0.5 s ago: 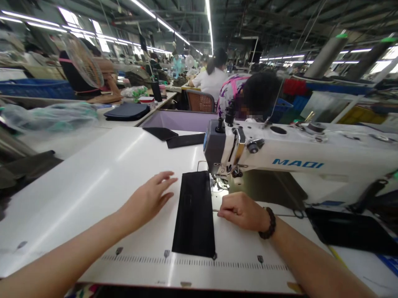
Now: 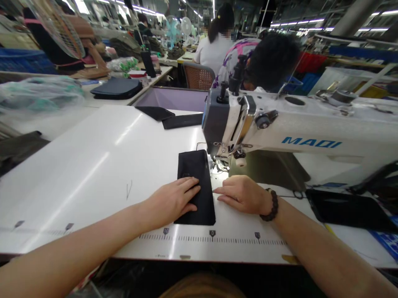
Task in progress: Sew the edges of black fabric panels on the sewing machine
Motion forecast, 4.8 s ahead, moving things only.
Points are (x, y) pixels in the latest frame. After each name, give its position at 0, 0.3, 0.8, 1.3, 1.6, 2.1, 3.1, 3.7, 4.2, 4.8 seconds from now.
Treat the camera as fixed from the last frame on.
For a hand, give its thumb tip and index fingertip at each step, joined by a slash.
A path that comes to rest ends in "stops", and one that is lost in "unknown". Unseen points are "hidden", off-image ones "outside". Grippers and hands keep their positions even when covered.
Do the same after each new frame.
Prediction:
black folded fabric panel: (195, 186) (201, 167) (202, 161) (203, 158) (202, 157) (202, 156) (199, 153) (197, 143) (197, 143) (178, 168)
left hand: (196, 205)/(200, 186) (205, 184)/(206, 170) (209, 175)/(208, 164) (210, 174)/(208, 165) (211, 173)/(209, 164) (210, 173)/(210, 163) (207, 181)/(209, 183) (210, 169)/(211, 167) (209, 170)/(210, 168) (209, 193)/(205, 189)
right hand: (219, 197)/(215, 195) (219, 192)/(217, 188) (218, 186)/(216, 180) (217, 184)/(214, 177) (217, 184)/(215, 177) (218, 183)/(215, 178) (217, 183)/(216, 180) (218, 182)/(215, 174) (218, 182)/(215, 174) (217, 183)/(215, 180)

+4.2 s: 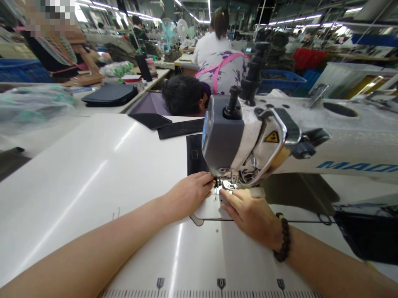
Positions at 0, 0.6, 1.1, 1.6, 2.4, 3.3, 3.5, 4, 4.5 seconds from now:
black folded fabric panel: (197, 159) (174, 197) (177, 202) (179, 182) (178, 172) (164, 146) stops
black fabric panel with olive reverse: (300, 191) (300, 191) (300, 191) (300, 191) (300, 191) (293, 190) (291, 192) (285, 193) (280, 271)
left hand: (214, 191)/(215, 187) (215, 222)/(210, 216) (210, 222)/(217, 217) (209, 198)/(216, 192) (201, 187)/(207, 180) (192, 240)/(208, 224) (190, 244)/(206, 228) (195, 251)/(214, 233) (241, 283)/(240, 280)
right hand: (225, 205)/(221, 194) (225, 211)/(222, 204) (224, 220)/(225, 218) (224, 206)/(221, 195) (245, 195)/(253, 197) (268, 190)/(272, 203) (271, 193)/(276, 205) (288, 183)/(289, 194) outside

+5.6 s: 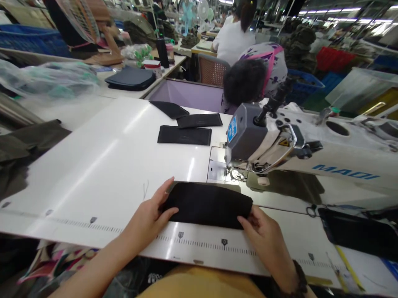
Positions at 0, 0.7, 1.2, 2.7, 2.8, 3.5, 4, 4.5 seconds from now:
black fabric panel with olive reverse: (208, 204) (204, 202) (203, 200) (203, 204) (203, 204) (202, 207) (200, 203) (200, 200)
left hand: (174, 205)/(170, 179) (172, 205)/(175, 194) (171, 204)/(174, 192) (170, 199)/(174, 192) (170, 199)/(174, 191) (169, 201)/(172, 195) (197, 205)/(199, 195) (191, 210)/(196, 186)
right hand: (239, 217)/(239, 214) (238, 214)/(231, 207) (236, 211)/(230, 204) (234, 213)/(232, 206) (234, 214)/(233, 206) (231, 211)/(232, 205) (211, 208)/(205, 201) (201, 215)/(201, 190)

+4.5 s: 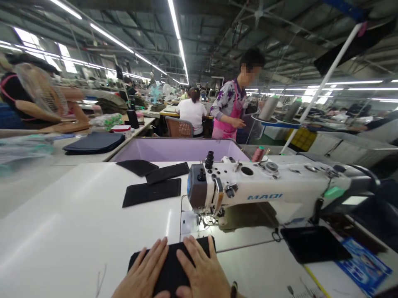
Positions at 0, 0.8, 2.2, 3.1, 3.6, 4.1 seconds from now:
black fabric panel with olive reverse: (173, 267) (191, 232) (190, 217) (188, 213) (185, 201) (178, 203)
left hand: (167, 288)/(170, 249) (192, 239)/(196, 228) (198, 227)/(196, 218) (200, 242)/(198, 245) (198, 228)/(199, 228) (198, 232)/(196, 230)
right hand: (178, 290)/(176, 252) (207, 263)/(204, 257) (209, 238)/(204, 230) (207, 244)/(205, 244) (208, 237)/(204, 230) (209, 237)/(204, 229)

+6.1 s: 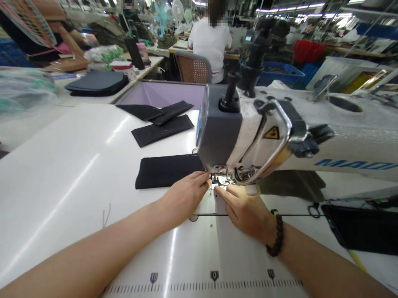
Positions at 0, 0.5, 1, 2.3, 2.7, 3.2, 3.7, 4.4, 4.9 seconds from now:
black fabric panel with olive reverse: (173, 171) (176, 168) (149, 156) (199, 174) (199, 173) (199, 169) (197, 166) (194, 155) (193, 155)
left hand: (207, 192)/(212, 186) (208, 194)/(211, 186) (145, 159)/(161, 129) (209, 195)/(211, 186) (209, 193)/(211, 187) (209, 191)/(210, 185) (209, 201)/(212, 199) (210, 188)/(213, 185) (209, 187)/(211, 186)

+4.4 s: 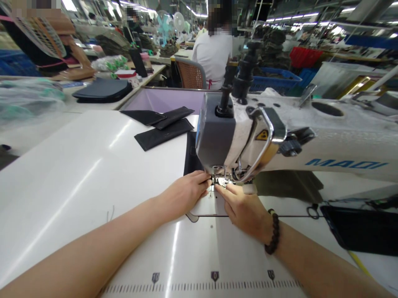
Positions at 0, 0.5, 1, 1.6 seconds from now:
black fabric panel with olive reverse: (194, 157) (193, 158) (190, 158) (171, 203)
left hand: (210, 190)/(213, 187) (209, 189)/(211, 188) (209, 190)/(212, 187) (211, 221)/(209, 223)
right hand: (227, 198)/(215, 188) (227, 199)/(216, 189) (228, 199)/(216, 189) (227, 220)/(222, 223)

